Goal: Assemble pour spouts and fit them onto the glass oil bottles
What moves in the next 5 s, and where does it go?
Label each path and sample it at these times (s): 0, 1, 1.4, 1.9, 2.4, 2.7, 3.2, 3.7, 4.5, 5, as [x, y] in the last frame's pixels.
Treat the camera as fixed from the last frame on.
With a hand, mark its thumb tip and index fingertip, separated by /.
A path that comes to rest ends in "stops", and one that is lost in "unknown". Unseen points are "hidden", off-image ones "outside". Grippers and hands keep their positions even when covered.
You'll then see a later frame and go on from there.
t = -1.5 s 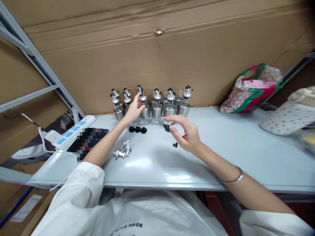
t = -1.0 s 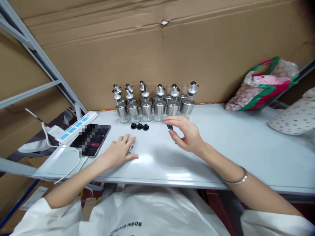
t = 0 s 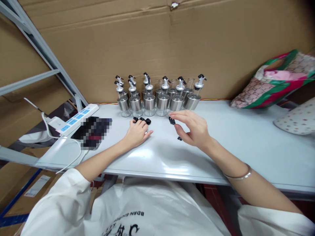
silver pour spout body: [149, 133] [158, 131] [161, 130] [163, 134] [164, 135] [164, 135] [165, 133] stops
small black nozzle tip: [179, 138] [179, 138] [179, 138] [179, 138] [179, 136] [177, 133] [172, 126] [171, 127] stops
left hand: [151, 131]/[147, 130] [160, 134]/[152, 134] [159, 139]/[153, 132] [164, 146]/[165, 138] [163, 147]/[165, 139] [163, 147]/[165, 138] stops
right hand: [176, 125]/[169, 119] [162, 134]/[164, 133] [167, 129]/[166, 131] [174, 132]/[174, 136] [182, 137]/[178, 138] [181, 135]/[180, 139] [174, 127]/[168, 128] [170, 129]/[172, 128] [170, 130]/[167, 129] [169, 130]/[170, 129]

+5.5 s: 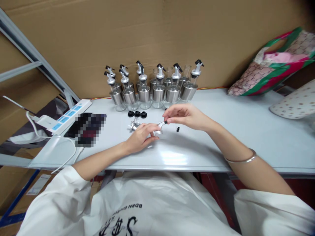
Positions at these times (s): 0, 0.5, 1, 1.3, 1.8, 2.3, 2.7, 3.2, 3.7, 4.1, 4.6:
silver pour spout body: [160, 127] [159, 127] [159, 128] [158, 131] [160, 124] [169, 113] [160, 124] [159, 123] [159, 124] [159, 127] [158, 129]
black ribbed stopper: [130, 113] [130, 113] [130, 113] [130, 113] [131, 114] [147, 122] [147, 127] [151, 125] [152, 125] [153, 127] [152, 128]
left hand: [158, 139]/[161, 130] [158, 139]/[162, 132] [158, 139]/[162, 132] [147, 127]/[146, 116] [130, 114]/[132, 112] [145, 117]/[145, 118] [148, 119]/[142, 125] [152, 127]/[149, 122] [155, 130]/[148, 127] [156, 132]/[148, 129] [154, 132]/[148, 130]
right hand: [166, 122]/[163, 119] [164, 125]/[156, 125] [163, 125]/[157, 125] [165, 125]/[157, 126] [168, 119]/[161, 119] [170, 113]/[177, 110] [159, 129]/[163, 123] [159, 126]/[161, 122] [159, 127]/[163, 124] [158, 130]/[163, 127] [157, 130]/[160, 128]

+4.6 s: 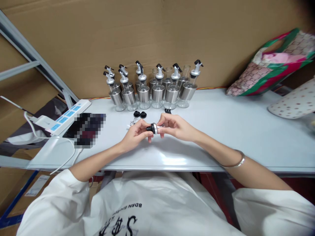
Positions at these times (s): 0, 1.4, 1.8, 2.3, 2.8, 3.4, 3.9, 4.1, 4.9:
black ribbed stopper: [151, 128] [153, 129] [153, 132] [152, 132] [153, 134] [153, 135] [153, 130] [152, 131] [154, 133]
left hand: [154, 132]/[148, 130] [154, 134]/[149, 127] [152, 138]/[150, 129] [152, 138]/[151, 128] [151, 140]/[149, 131] [151, 141]/[143, 134] [153, 136]/[149, 127] [154, 135]/[151, 127] [156, 136]/[158, 129]
right hand: [156, 130]/[160, 129] [157, 133]/[151, 129] [156, 137]/[152, 133] [156, 137]/[152, 133] [157, 138]/[153, 134] [157, 139]/[154, 137] [157, 134]/[155, 128] [156, 135]/[154, 128] [164, 120]/[165, 121]

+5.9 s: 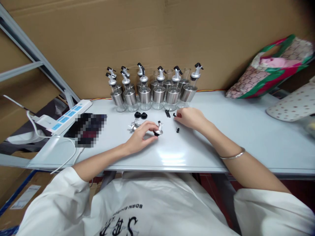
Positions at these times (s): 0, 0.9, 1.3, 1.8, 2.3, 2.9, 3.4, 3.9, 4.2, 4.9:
silver pour spout body: [159, 128] [155, 128] [155, 128] [147, 124] [149, 128] [149, 129] [149, 130] [151, 131] [152, 132] [151, 134]
small black nozzle tip: [159, 122] [153, 122] [154, 122] [153, 122] [152, 122] [153, 124] [153, 125] [155, 126] hidden hidden
black ribbed stopper: [157, 134] [154, 134] [154, 134] [146, 130] [145, 133] [145, 134] [145, 135] stops
black flip lever cap: [175, 115] [178, 113] [175, 114] [166, 122] [156, 130] [155, 129] [155, 130] [156, 130] [158, 131] [157, 133]
left hand: [158, 138]/[159, 132] [156, 136]/[159, 133] [156, 136]/[154, 125] [149, 130]/[146, 119] [151, 134]/[150, 126] [155, 134]/[150, 127] [155, 134]/[151, 127] [157, 137]/[152, 126] [158, 140]/[153, 127] [160, 140]/[153, 126]
right hand: [176, 117]/[179, 120] [185, 115]/[183, 117] [176, 115]/[172, 115] [157, 132]/[149, 128] [162, 131]/[158, 132] [158, 127]/[152, 127] [158, 129]/[153, 128] [159, 130]/[158, 129] [159, 132]/[159, 130] [158, 134]/[158, 129]

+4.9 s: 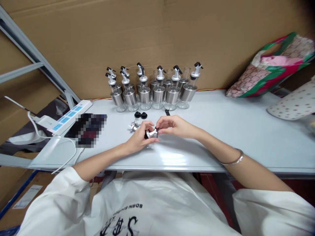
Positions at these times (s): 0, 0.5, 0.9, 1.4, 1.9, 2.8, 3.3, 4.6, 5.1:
left hand: [160, 140]/[153, 126] [160, 144]/[155, 127] [159, 146]/[157, 129] [159, 146]/[158, 131] [160, 147]/[158, 131] [160, 146]/[158, 129] [159, 142]/[156, 127] [159, 142]/[155, 126] [158, 147]/[154, 130]

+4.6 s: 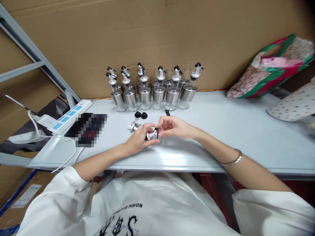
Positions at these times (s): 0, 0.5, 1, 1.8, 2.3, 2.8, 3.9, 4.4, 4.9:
silver pour spout body: [151, 134] [150, 138] [151, 138] [150, 138] [150, 138] [149, 140] [153, 139] [151, 132] [149, 130]
black ribbed stopper: [147, 137] [145, 139] [146, 140] [145, 140] [145, 139] [144, 142] [147, 141] [146, 132] [144, 131]
left hand: [159, 142]/[155, 126] [158, 147]/[154, 130] [158, 147]/[156, 131] [157, 147]/[156, 130] [156, 143]/[153, 129] [155, 148]/[151, 134] [156, 145]/[155, 136] [158, 143]/[153, 128] [154, 135]/[147, 133]
right hand: [158, 137]/[160, 130] [158, 140]/[160, 133] [157, 138]/[159, 132] [157, 139]/[159, 133] [156, 139]/[159, 132] [155, 141]/[157, 134] [161, 144]/[157, 137] [159, 136]/[159, 131] [157, 137]/[158, 131]

